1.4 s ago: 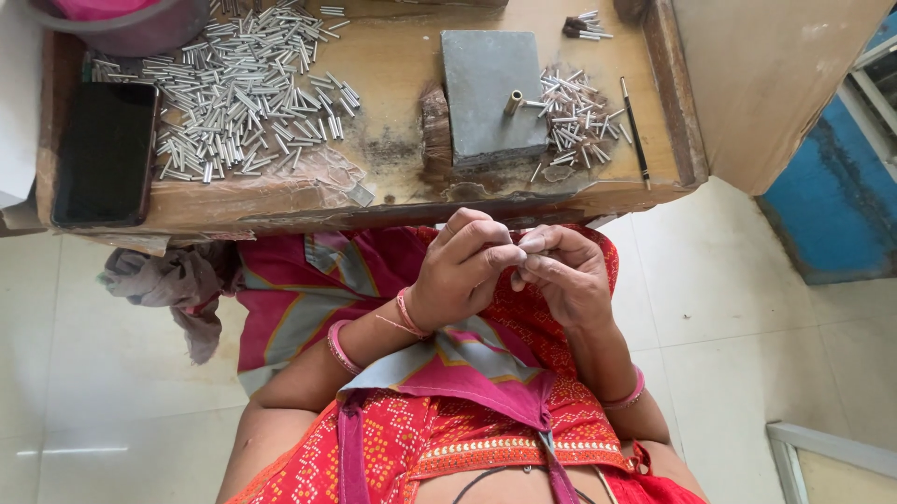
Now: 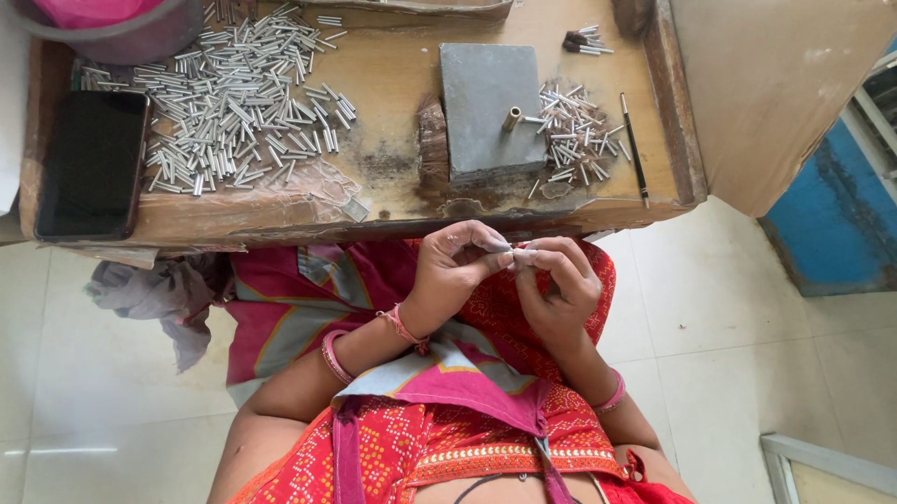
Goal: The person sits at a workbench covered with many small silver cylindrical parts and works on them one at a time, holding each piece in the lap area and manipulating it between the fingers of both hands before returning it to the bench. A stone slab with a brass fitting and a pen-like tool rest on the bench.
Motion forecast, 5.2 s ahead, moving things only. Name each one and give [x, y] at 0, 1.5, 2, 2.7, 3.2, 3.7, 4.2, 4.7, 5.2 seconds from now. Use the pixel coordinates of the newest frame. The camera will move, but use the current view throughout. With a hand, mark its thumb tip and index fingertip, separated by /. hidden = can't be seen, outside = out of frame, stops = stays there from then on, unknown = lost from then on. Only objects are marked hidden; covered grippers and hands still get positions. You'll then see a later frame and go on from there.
right hand: [522, 256]/[525, 255] [524, 264]/[521, 258] [519, 266]/[517, 259] [522, 265]/[520, 256] [519, 265]/[517, 258] [520, 267]/[518, 259] [528, 270]/[527, 262] [525, 274]/[523, 266] [521, 274]/[520, 264]

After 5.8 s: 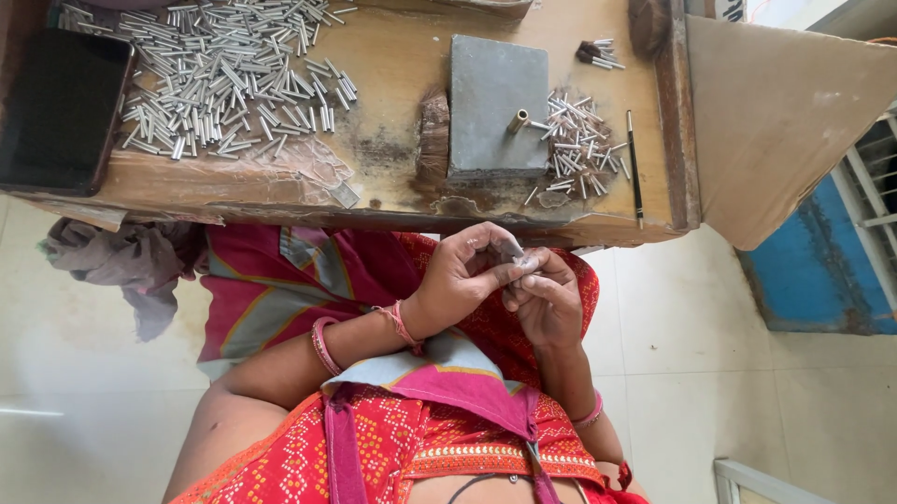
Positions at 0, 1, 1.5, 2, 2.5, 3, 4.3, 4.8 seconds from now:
left hand: [520, 269]/[519, 254] [525, 268]/[521, 256] [516, 265]/[515, 257] [516, 277]/[526, 259] [500, 291]/[519, 270] [502, 266]/[498, 258] [502, 257]/[496, 257] [507, 260]/[501, 267]
right hand: [530, 276]/[530, 267] [537, 266]/[531, 259] [541, 268]/[537, 259] [545, 278]/[543, 269] [531, 283]/[520, 270] [542, 271]/[539, 263] [515, 273]/[532, 241] [515, 272]/[520, 254]

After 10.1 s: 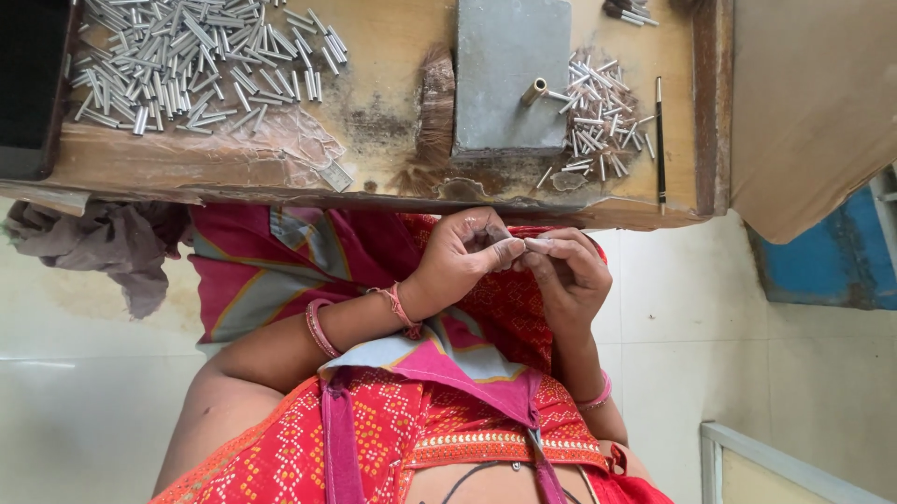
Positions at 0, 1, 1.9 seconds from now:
small silver cylindrical part: [527, 242] [532, 251] [529, 263]
left hand: [517, 243]/[509, 251] [524, 255]/[505, 257] [521, 264]/[503, 263]
right hand: [531, 254]/[536, 244] [529, 258]/[539, 255] [522, 273]/[533, 269]

